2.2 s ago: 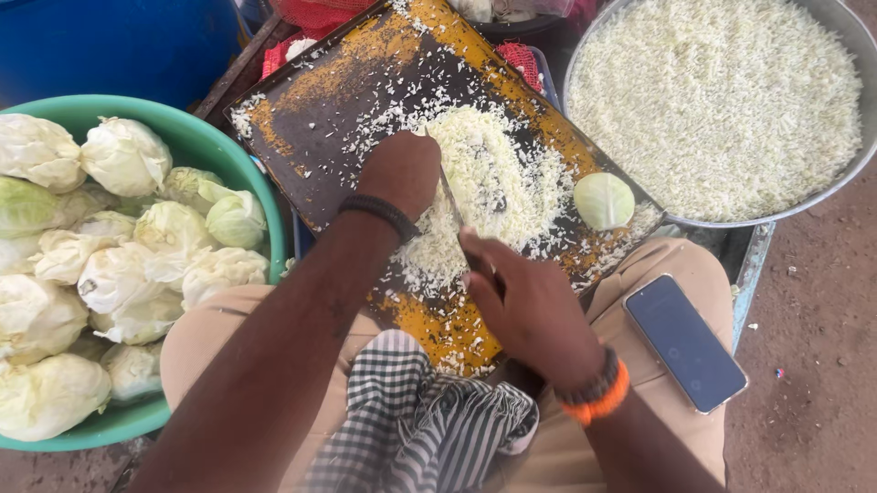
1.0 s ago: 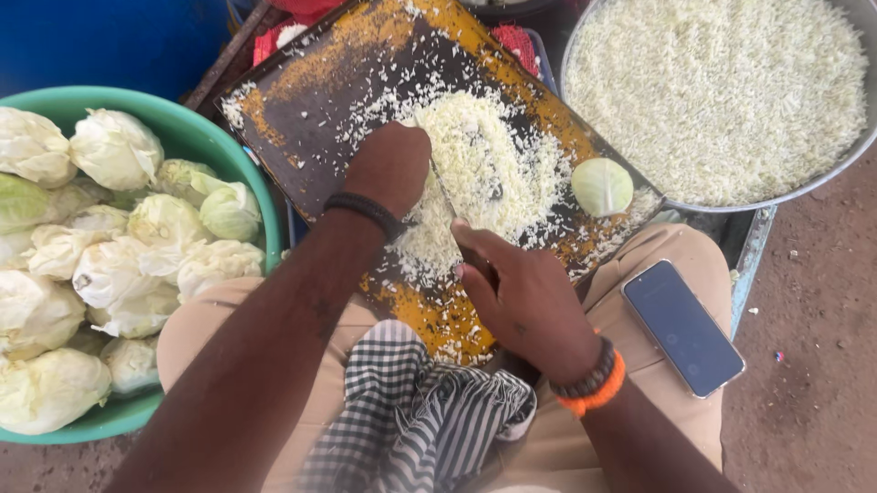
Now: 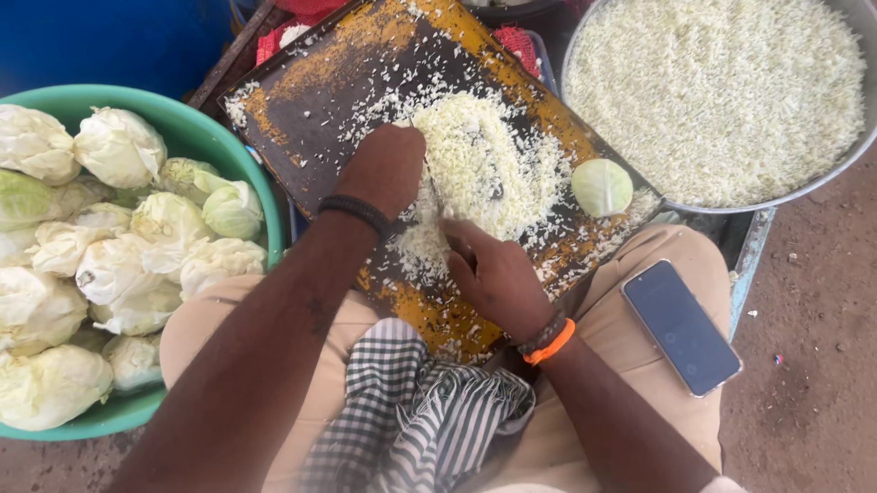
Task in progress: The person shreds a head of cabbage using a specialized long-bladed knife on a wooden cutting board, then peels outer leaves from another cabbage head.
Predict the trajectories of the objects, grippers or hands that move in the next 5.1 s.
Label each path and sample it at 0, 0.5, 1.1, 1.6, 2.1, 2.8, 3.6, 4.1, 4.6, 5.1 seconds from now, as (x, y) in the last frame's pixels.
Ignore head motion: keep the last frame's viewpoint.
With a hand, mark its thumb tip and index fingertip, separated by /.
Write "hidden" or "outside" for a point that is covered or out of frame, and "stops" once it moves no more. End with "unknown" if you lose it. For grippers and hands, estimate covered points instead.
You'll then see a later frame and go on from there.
long-bladed knife: (440, 208) (447, 212) (443, 211) (433, 215) (542, 166) (509, 186) (450, 219) (435, 219) (599, 150) (570, 159)
small pile of shredded cabbage: (477, 175) (477, 175) (477, 175) (477, 175) (470, 183) (479, 195) (478, 183) (478, 183) (496, 210) (460, 192)
left hand: (404, 157)/(406, 162) (404, 161)/(403, 165) (404, 159)/(401, 168) (399, 165)/(398, 172) (446, 84)/(406, 98) (461, 171)/(442, 141) (430, 110)/(394, 102) (410, 110)/(392, 87) (538, 123)/(527, 127) (516, 273)/(516, 260)
right hand: (447, 251)/(442, 214) (457, 269)/(451, 230) (450, 254)/(444, 219) (446, 262)/(439, 227) (538, 231)/(550, 187) (513, 251)/(521, 202) (458, 265)/(455, 225) (450, 269)/(446, 225) (587, 223)/(607, 174) (559, 230)/(574, 184)

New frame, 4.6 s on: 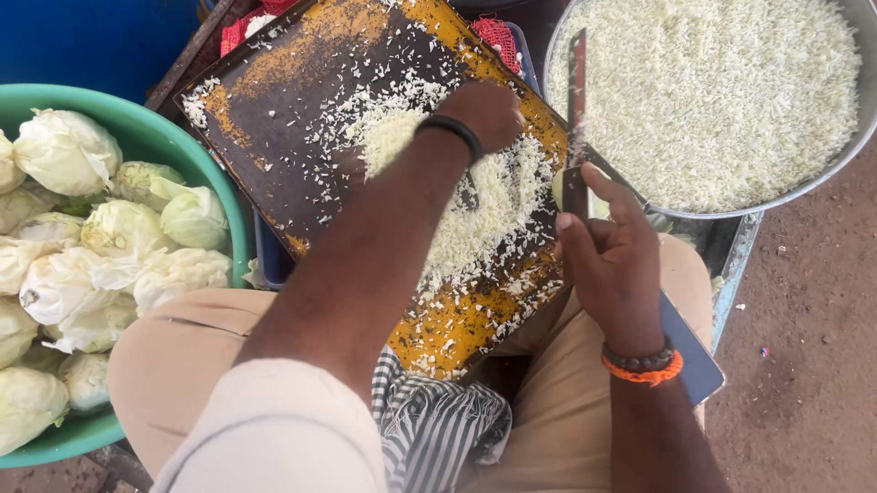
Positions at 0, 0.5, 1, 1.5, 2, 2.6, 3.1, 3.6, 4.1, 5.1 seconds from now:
long-bladed knife: (575, 144) (547, 153) (452, 202) (421, 222) (442, 194) (461, 195) (417, 207) (400, 217) (487, 184) (422, 211)
small pile of shredded cabbage: (473, 205) (433, 188) (431, 192) (438, 179) (422, 184) (429, 186) (427, 182) (427, 182) (424, 166) (441, 175)
left hand: (516, 113)/(506, 118) (493, 271)/(493, 258) (426, 104)/(392, 97) (401, 93)/(377, 86) (389, 61)/(379, 66) (414, 105)/(398, 124) (404, 88)/(366, 85) (376, 83)/(355, 70) (443, 242)/(467, 223) (391, 80)/(368, 63)
right hand: (564, 221)/(585, 169) (535, 228)/(551, 179) (455, 259)/(461, 215) (431, 269)/(427, 228) (454, 269)/(462, 220) (459, 252)/(469, 208) (424, 255)/(423, 217) (406, 257)/(403, 220) (492, 244)/(499, 202) (429, 251)/(425, 213)

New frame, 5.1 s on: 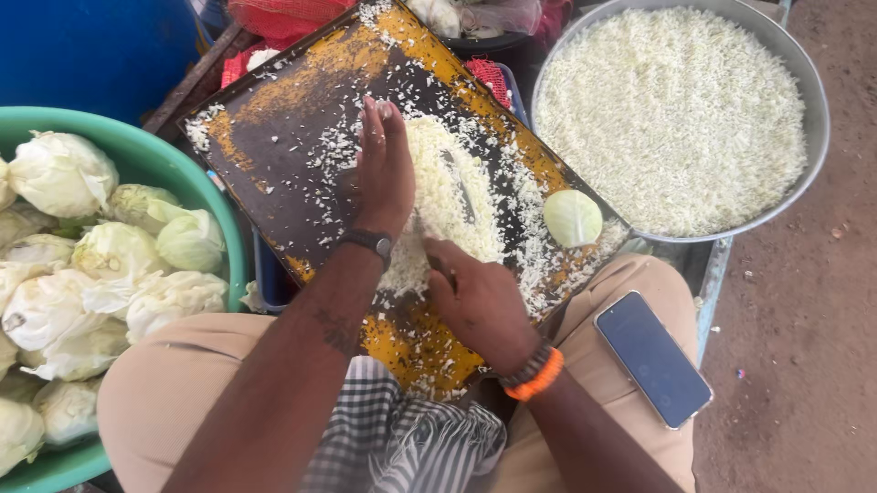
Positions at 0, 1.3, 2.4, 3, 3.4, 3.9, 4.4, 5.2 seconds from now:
long-bladed knife: (422, 233) (446, 231) (436, 242) (440, 253) (438, 223) (440, 229) (446, 235) (442, 252)
pale green cabbage half: (573, 218) (491, 127) (392, 189) (397, 194) (402, 186) (406, 191) (411, 187) (416, 188)
small pile of shredded cabbage: (441, 199) (460, 221) (487, 202) stops
left hand: (391, 110)/(365, 93) (487, 174)/(483, 87) (382, 176)/(394, 158) (385, 175)/(394, 160) (385, 185)/(397, 154) (390, 190)/(396, 164) (396, 197)/(393, 171) (383, 187)/(389, 183)
right hand: (430, 271)/(425, 235) (451, 274)/(452, 240) (453, 314)/(450, 264) (465, 338)/(462, 286) (461, 295)/(457, 247) (464, 307)/(462, 257) (472, 315)/(468, 265) (471, 333)/(463, 283)

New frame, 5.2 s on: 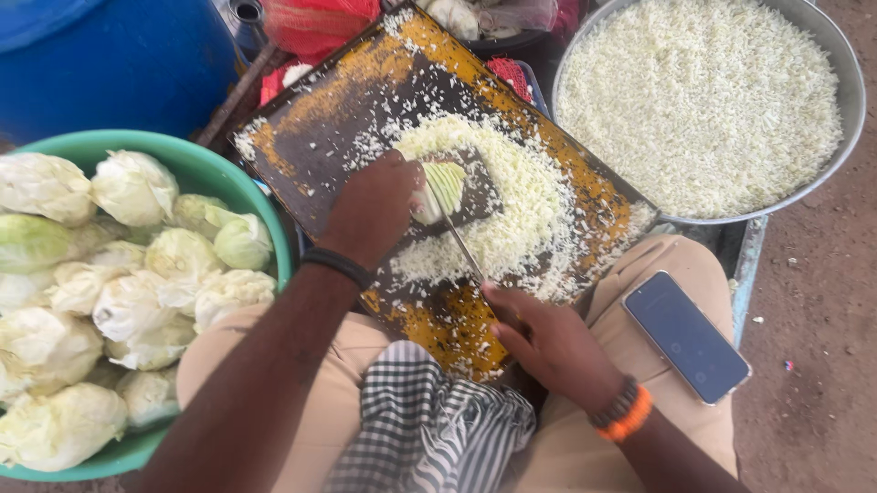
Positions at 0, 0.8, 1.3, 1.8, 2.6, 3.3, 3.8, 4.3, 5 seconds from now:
long-bladed knife: (463, 249) (472, 243) (469, 249) (472, 252) (464, 257) (505, 271) (483, 247) (447, 227) (472, 206)
pale green cabbage half: (437, 190) (434, 186) (431, 187) (430, 185) (429, 181) (432, 186) (417, 193) (415, 188) (420, 195)
left hand: (407, 192)/(412, 187) (411, 193)/(410, 195) (406, 197)/(410, 199) (412, 197)/(408, 198) (407, 199)/(406, 196) (404, 202)/(401, 188) (405, 217)/(415, 160) (400, 215)/(398, 170) (422, 235)/(417, 152)
right hand: (492, 326)/(484, 278) (509, 323)/(494, 270) (509, 327)/(494, 279) (519, 334)/(499, 279) (507, 325)/(486, 281) (541, 348)/(532, 291) (495, 300)/(495, 261) (447, 284)/(455, 246) (475, 265)/(486, 219)

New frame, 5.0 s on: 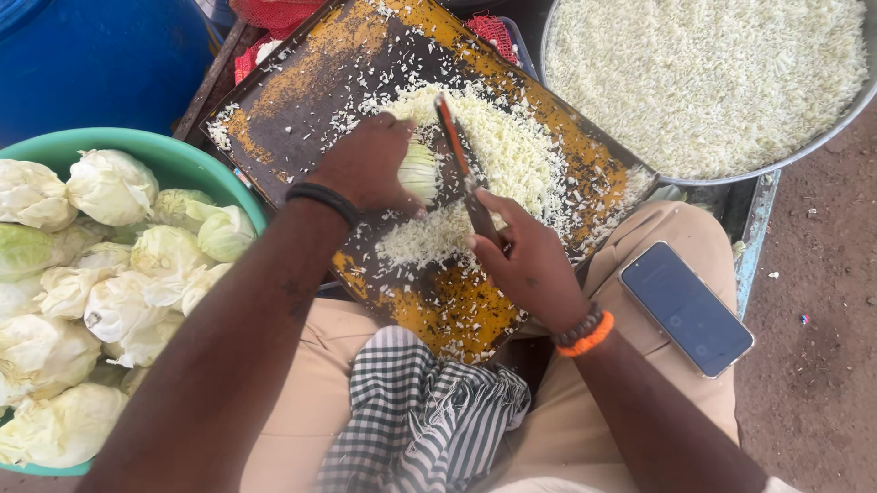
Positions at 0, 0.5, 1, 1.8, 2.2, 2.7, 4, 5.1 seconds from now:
long-bladed knife: (467, 181) (463, 196) (453, 192) (444, 188) (453, 191) (461, 194) (440, 193) (432, 190)
pale green cabbage half: (414, 173) (431, 174) (435, 177) (432, 175) (432, 167) (430, 176) (422, 185) (414, 180)
left hand: (419, 215)/(407, 126) (420, 196)/(409, 157) (420, 145)/(413, 141) (422, 185)/(413, 155) (418, 191)/(412, 154) (418, 191)/(403, 151) (410, 184)/(400, 154) (416, 190)/(399, 149)
right hand: (474, 244)/(484, 194) (473, 250)/(468, 207) (459, 240)/(453, 198) (450, 236)/(447, 195) (477, 255)/(472, 213) (483, 255)/(479, 209) (460, 251)/(454, 207) (444, 239)/(438, 198)

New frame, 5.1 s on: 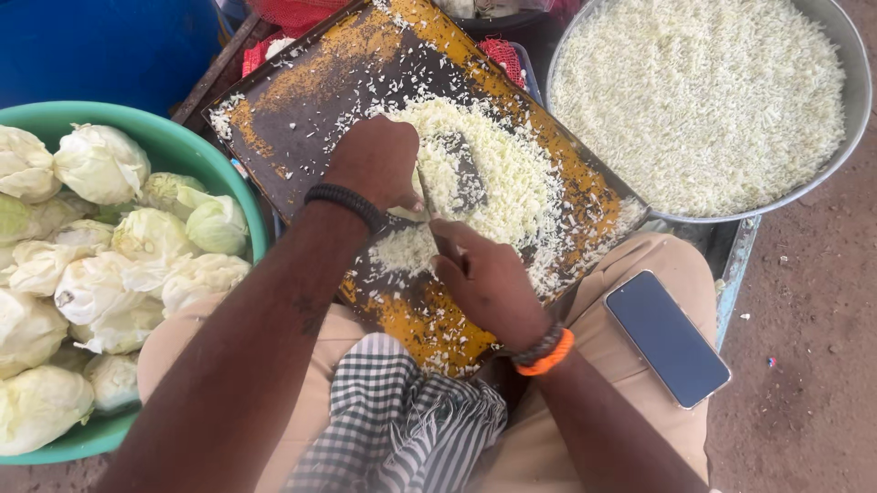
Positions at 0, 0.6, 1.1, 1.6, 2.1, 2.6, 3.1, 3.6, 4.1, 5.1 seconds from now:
long-bladed knife: (429, 208) (458, 217) (429, 215) (379, 253) (459, 213) (459, 232) (422, 202) (447, 219) stops
pale green cabbage half: (410, 196) (391, 182) (373, 169) (373, 169) (373, 169) (413, 178) (409, 174) (421, 198) (422, 203) (409, 195)
left hand: (411, 206)/(398, 164) (427, 217)/(402, 179) (518, 413)/(525, 367) (507, 386)/(491, 331) (519, 403)/(506, 349) (403, 186)/(388, 156) (405, 189)/(392, 159) (415, 170)/(411, 165) (407, 169)/(410, 160) (403, 174)/(399, 158)
right hand: (437, 258)/(435, 217) (470, 277)/(476, 234) (435, 274)/(444, 228) (386, 316)/(396, 268) (479, 282)/(479, 234) (469, 284)/(472, 241) (411, 256)/(432, 219) (462, 285)/(460, 236) (454, 271)/(453, 230) (462, 271)/(460, 230)

